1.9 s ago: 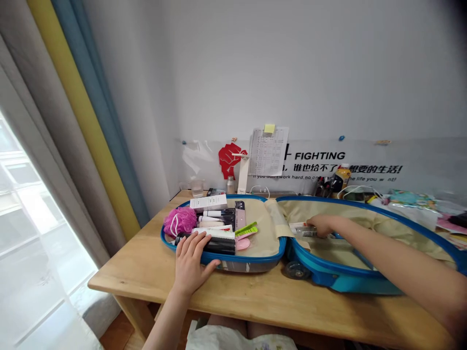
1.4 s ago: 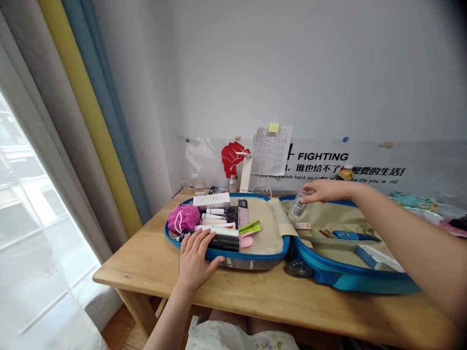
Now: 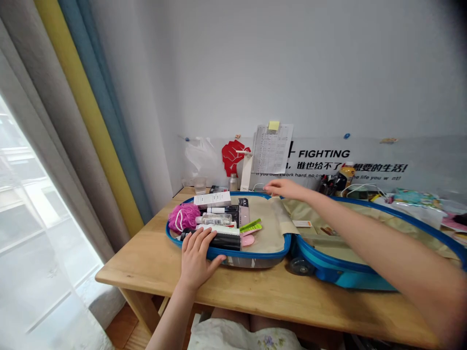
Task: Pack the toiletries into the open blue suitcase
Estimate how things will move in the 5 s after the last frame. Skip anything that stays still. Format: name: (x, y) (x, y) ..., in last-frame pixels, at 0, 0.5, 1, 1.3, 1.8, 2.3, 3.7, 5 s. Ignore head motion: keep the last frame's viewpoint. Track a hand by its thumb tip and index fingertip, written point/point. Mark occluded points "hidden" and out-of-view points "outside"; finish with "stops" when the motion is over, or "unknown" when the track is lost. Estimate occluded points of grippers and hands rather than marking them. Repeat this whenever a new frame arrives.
blue tube: (348, 232) (347, 232) (341, 213) (264, 192) (208, 208) (213, 210) stops
small white and orange box: (302, 224) (302, 224) (302, 224) (302, 224) (302, 224) (302, 224) (295, 194) (239, 218)
right hand: (264, 189)/(264, 193) (364, 233)/(353, 231) (347, 220)/(347, 218) (270, 198)/(266, 191) (213, 212)/(212, 205) (220, 203)/(216, 198) (302, 201)/(297, 196) (281, 195)/(276, 196)

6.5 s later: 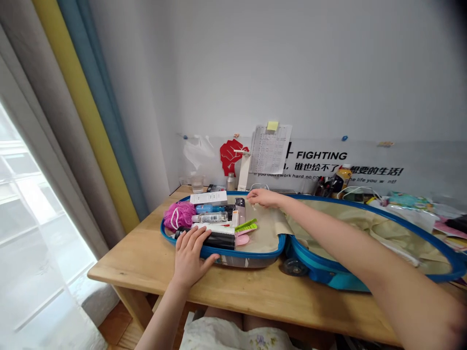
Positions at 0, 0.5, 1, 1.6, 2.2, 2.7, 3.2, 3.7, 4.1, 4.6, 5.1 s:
small brown packet: (252, 203) (240, 210) (240, 209) (241, 208) (241, 211) (241, 208) (242, 212) stops
pack of cotton swabs: (398, 251) (398, 251) (398, 251) (398, 251) (398, 251) (398, 251) (398, 251) (398, 251) (393, 255) (389, 258) (340, 215)
right hand: (247, 202)/(247, 201) (237, 216)/(239, 216) (237, 208)/(238, 211) (240, 207)/(239, 208) (238, 215)/(244, 216) (242, 204)/(240, 203) (242, 213)/(244, 215) (243, 214)/(245, 216) (283, 190)/(285, 193) (378, 258)/(384, 252) (337, 225)/(342, 216)

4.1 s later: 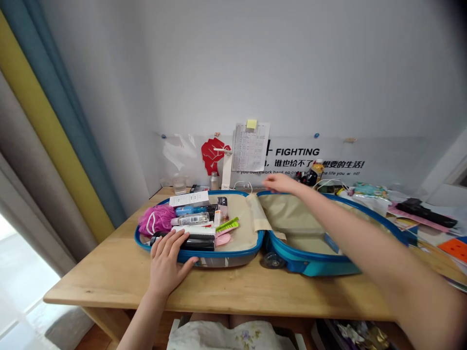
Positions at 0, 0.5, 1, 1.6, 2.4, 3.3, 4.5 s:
pack of cotton swabs: (351, 241) (350, 242) (309, 207) (219, 222) stops
white and blue box: (333, 242) (333, 242) (333, 242) (333, 242) hidden (312, 209) (215, 216)
right hand: (261, 186)/(264, 189) (344, 243)/(349, 238) (310, 216)/(314, 208) (228, 229)/(220, 220) unknown

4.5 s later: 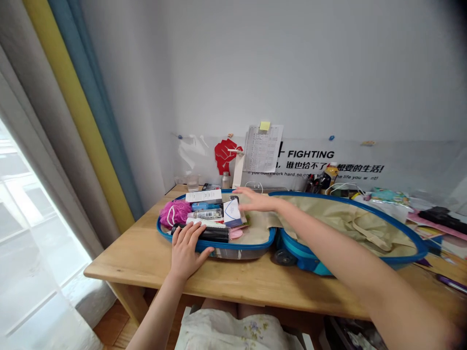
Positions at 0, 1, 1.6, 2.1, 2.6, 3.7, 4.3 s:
white and blue box: (232, 211) (224, 212) (224, 212) (191, 209) hidden (305, 242) (302, 244)
open blue suitcase: (282, 230) (272, 230) (232, 227) (231, 228) (227, 227) stops
left hand: (209, 243)/(205, 224) (230, 246)/(231, 245) (178, 244)/(181, 240) (185, 215)/(180, 210) unknown
right hand: (239, 212)/(233, 195) (342, 261)/(343, 261) (285, 257)/(282, 257) (337, 252)/(326, 233) (335, 253)/(326, 235) stops

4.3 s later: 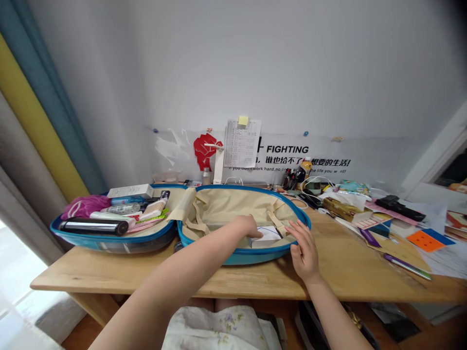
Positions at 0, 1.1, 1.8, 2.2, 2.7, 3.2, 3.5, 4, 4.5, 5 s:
long white box: (131, 192) hidden (159, 165) (237, 192) (237, 221) (233, 226) (234, 229) (235, 233) (230, 230) (230, 230)

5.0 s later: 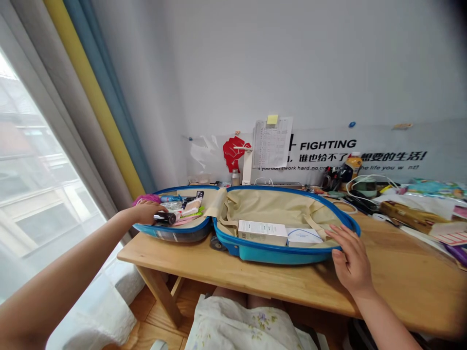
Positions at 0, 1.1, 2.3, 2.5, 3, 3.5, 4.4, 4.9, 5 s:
long glossy black case: (159, 217) (270, 234) (263, 239) stops
white cylindrical bottle: (167, 210) (167, 210) (167, 210) (167, 211) (167, 214) (227, 189) (256, 216) stops
left hand: (153, 223)/(167, 214) (277, 244)/(276, 225) (197, 197)/(205, 196) (163, 212)/(173, 206) (162, 216)/(170, 210) (219, 196)/(222, 187) (252, 219)/(251, 215) (253, 220)/(252, 217) (255, 217)/(253, 214)

